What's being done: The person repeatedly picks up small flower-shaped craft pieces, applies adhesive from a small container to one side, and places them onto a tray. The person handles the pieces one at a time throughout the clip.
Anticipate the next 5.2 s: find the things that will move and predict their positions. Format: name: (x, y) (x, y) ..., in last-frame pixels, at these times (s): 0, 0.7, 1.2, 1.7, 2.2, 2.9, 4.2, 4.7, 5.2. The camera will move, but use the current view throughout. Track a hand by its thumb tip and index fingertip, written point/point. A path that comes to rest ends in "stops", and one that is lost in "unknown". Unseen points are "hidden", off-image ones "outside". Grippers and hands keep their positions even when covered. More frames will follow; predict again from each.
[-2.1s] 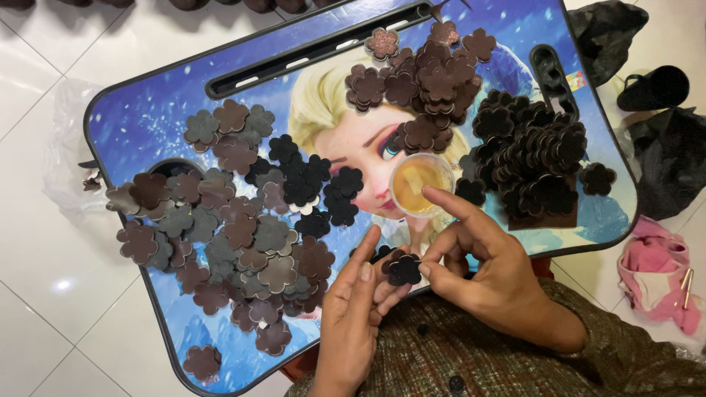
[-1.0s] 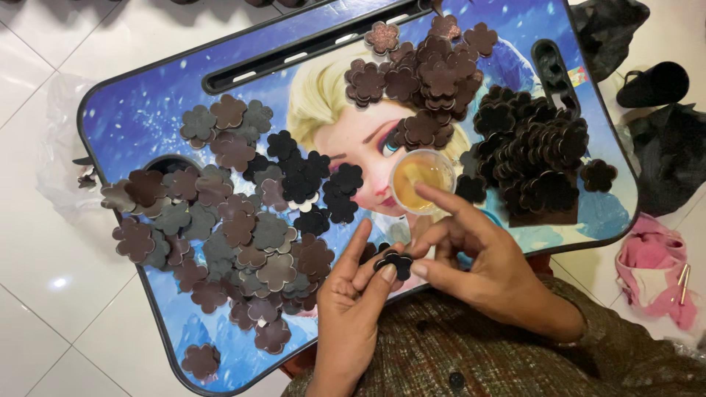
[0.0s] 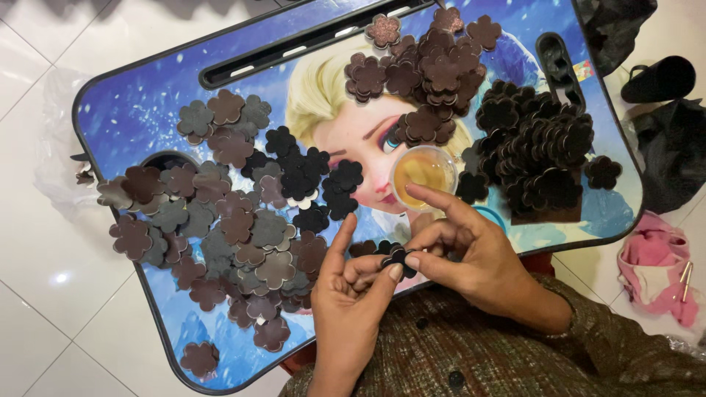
black flower-shaped piece: (398, 261) (395, 265) (396, 274) (387, 273) (497, 187) hidden hidden hidden hidden
black flower piece with white back: (342, 205) (342, 205) (342, 205) (342, 205) (342, 205) (342, 206) (373, 237) (392, 246) (394, 248)
left hand: (395, 270)/(353, 220) (390, 267)/(354, 221) (387, 273)/(352, 228) (376, 274)/(349, 236) (338, 270)/(309, 234) (340, 214)/(320, 197) (354, 244)/(332, 211) (376, 260)/(351, 216) (377, 259)/(352, 213)
right hand: (414, 265)/(411, 190) (423, 266)/(423, 184) (406, 285)/(401, 202) (403, 284)/(401, 202) (511, 197)/(566, 123) (515, 180)/(534, 144) (420, 267)/(436, 227) (419, 264)/(396, 247) (419, 267)/(397, 255)

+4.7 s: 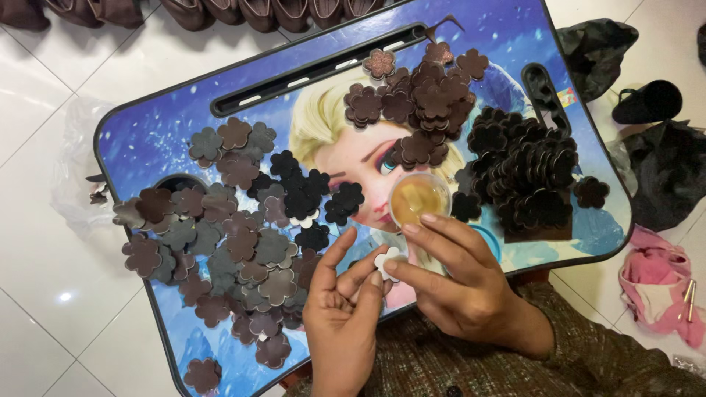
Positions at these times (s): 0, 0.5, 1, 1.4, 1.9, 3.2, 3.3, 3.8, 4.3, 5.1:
black flower piece with white back: (390, 264) (393, 265) (389, 268) (404, 286) (409, 270) (402, 277) (402, 276) (402, 276) (398, 279) (410, 299)
brown flower piece with grey back: hidden hidden hidden hidden hidden hidden hidden hidden (328, 270) (396, 304)
left hand: (375, 278)/(351, 234) (377, 276)/(352, 231) (372, 277)/(349, 231) (381, 286)/(365, 238) (321, 273)/(311, 261) (322, 290)/(309, 285) (292, 287)/(277, 276) (275, 256)/(262, 246) (325, 283)/(315, 277) (362, 281)/(374, 247)
right hand: (418, 281)/(394, 264) (417, 284)/(395, 272) (432, 269)/(411, 256) (421, 273)/(426, 241) (435, 270)/(448, 213) (427, 282)/(435, 223) (427, 280)/(433, 222) (428, 277)/(435, 220) (423, 282)/(430, 225) (428, 293)/(417, 202)

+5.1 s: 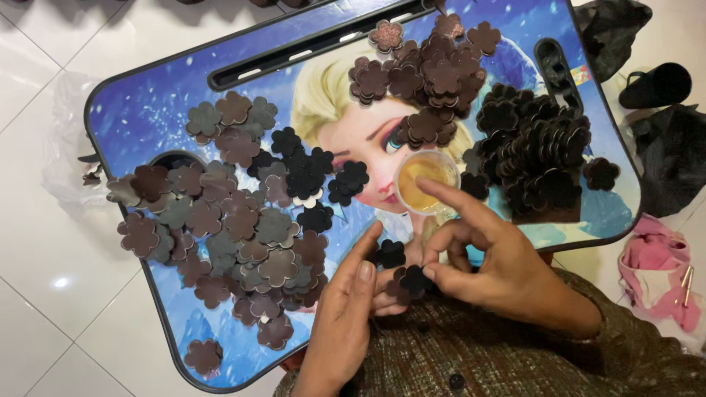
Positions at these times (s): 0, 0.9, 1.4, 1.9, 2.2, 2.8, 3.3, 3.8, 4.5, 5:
black flower piece with white back: (415, 281) (405, 283) (394, 273) (398, 261) (396, 261) (397, 263) (395, 262) (397, 261) (416, 263) (415, 262)
brown flower piece with grey back: (398, 287) (402, 284) (394, 274) (398, 262) (396, 262) (397, 264) (395, 263) (397, 262) (416, 264) (415, 263)
left hand: (365, 264)/(376, 231) (391, 275)/(368, 225) (385, 276)/(349, 220) (393, 275)/(336, 217) (392, 272)/(334, 216) (390, 271)/(336, 215) (389, 268)/(339, 215) (392, 269)/(337, 215) (420, 294)/(354, 217) (405, 277)/(352, 215)
right hand: (432, 276)/(422, 184) (416, 280)/(411, 189) (426, 263)/(429, 178) (416, 265)/(419, 181) (412, 268)/(414, 185) (417, 261)/(418, 183) (411, 273)/(413, 187) (411, 275)/(412, 188) (424, 259)/(432, 184) (429, 259)/(431, 181)

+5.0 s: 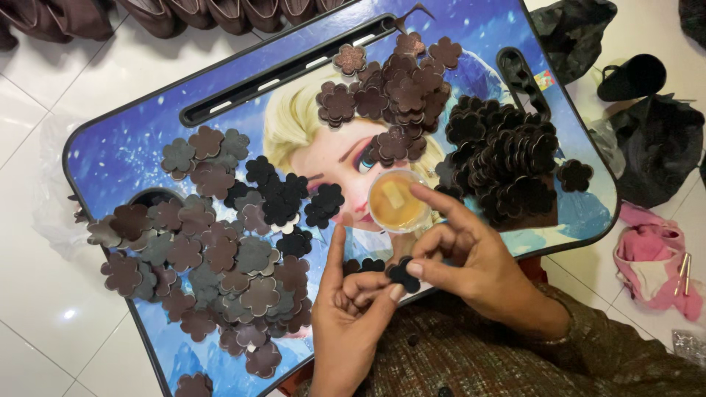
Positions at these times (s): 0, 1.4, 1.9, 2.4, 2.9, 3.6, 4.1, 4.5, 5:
black flower piece with white back: (293, 243) (302, 248) (298, 249) (359, 254) (381, 268) (382, 271) (386, 275) (391, 284) (396, 267)
black flower-shaped piece: hidden (306, 250) (324, 261) stops
left hand: (395, 290)/(339, 232) (316, 262)/(290, 240) (295, 264)/(289, 254) (345, 264)/(340, 244) (373, 276)/(351, 244) (368, 273)/(341, 236) (366, 274)/(341, 236) (377, 277)/(366, 247) (302, 279)/(276, 262)
right hand: (416, 272)/(413, 192) (391, 252)/(400, 202) (411, 273)/(419, 221) (415, 298)/(415, 255) (422, 280)/(390, 266) (421, 280)/(391, 266) (422, 267)/(412, 246) (412, 284)/(413, 263) (418, 269)/(423, 233)

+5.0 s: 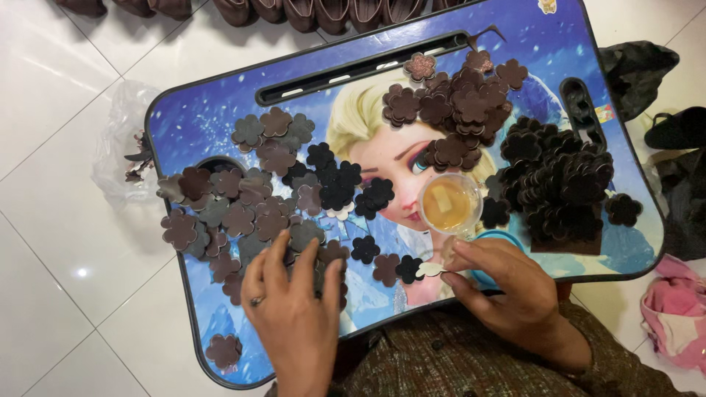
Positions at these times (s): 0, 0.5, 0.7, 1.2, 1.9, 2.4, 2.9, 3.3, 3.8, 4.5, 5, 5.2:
black flower piece with white back: (431, 268) (423, 283) (462, 273) (430, 277) (434, 300) (439, 277) (445, 293) (431, 302) (435, 292) (429, 295) stops
brown flower piece with grey back: hidden (339, 247) (369, 265) (369, 268) (368, 272) (407, 265) (419, 291) (422, 302) (424, 289) stops
left hand: (332, 268)/(312, 246) (331, 268)/(324, 264) (371, 279)/(366, 267) (345, 268)/(347, 253) (370, 281)/(342, 243) (388, 269)/(389, 234) (403, 286)/(394, 236) (394, 280)/(398, 241) (394, 275)/(393, 230) (400, 280)/(392, 233) (417, 296)/(379, 231) (420, 296)/(377, 230)
right hand: (447, 277)/(462, 241) (444, 290)/(451, 247) (462, 278)/(480, 225) (448, 282)/(461, 231) (453, 306)/(468, 246) (459, 276)/(467, 206) (459, 287)/(454, 211) (449, 297)/(442, 216) (448, 289)/(447, 199) (441, 290)/(440, 204) (458, 282)/(465, 200) (446, 302)/(451, 214)

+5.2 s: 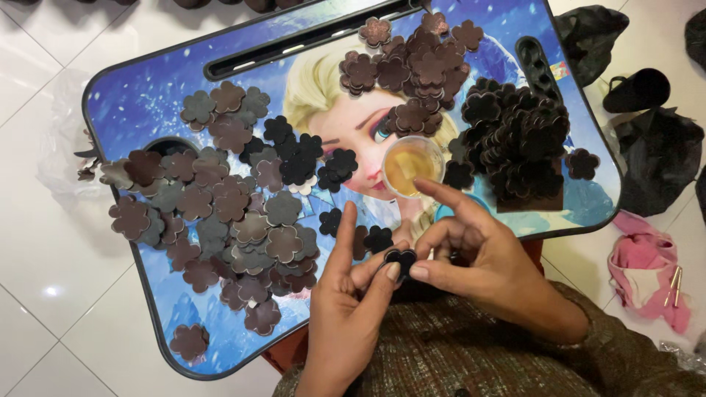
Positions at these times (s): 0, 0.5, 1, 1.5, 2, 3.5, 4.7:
black flower piece with white back: (399, 264) (402, 250) (404, 249) (402, 253) (413, 264) hidden hidden
brown flower piece with grey back: (399, 265) (402, 251) (404, 250) (402, 254) (413, 266) hidden hidden
black flower-shaped piece: (377, 239) (377, 239) (377, 239) (377, 239) (377, 239) (377, 239) (368, 250)
left hand: (393, 269)/(347, 208) (396, 260)/(338, 205) (371, 249)/(331, 206) (394, 251)/(344, 201) (403, 267)/(367, 217) (348, 252)/(330, 229) (363, 266)/(356, 255)
right hand: (420, 272)/(420, 185) (420, 253)/(424, 174) (421, 251)/(425, 171) (433, 242)/(437, 165) (421, 280)/(425, 194) (446, 163)/(461, 84) (451, 214)/(474, 149)

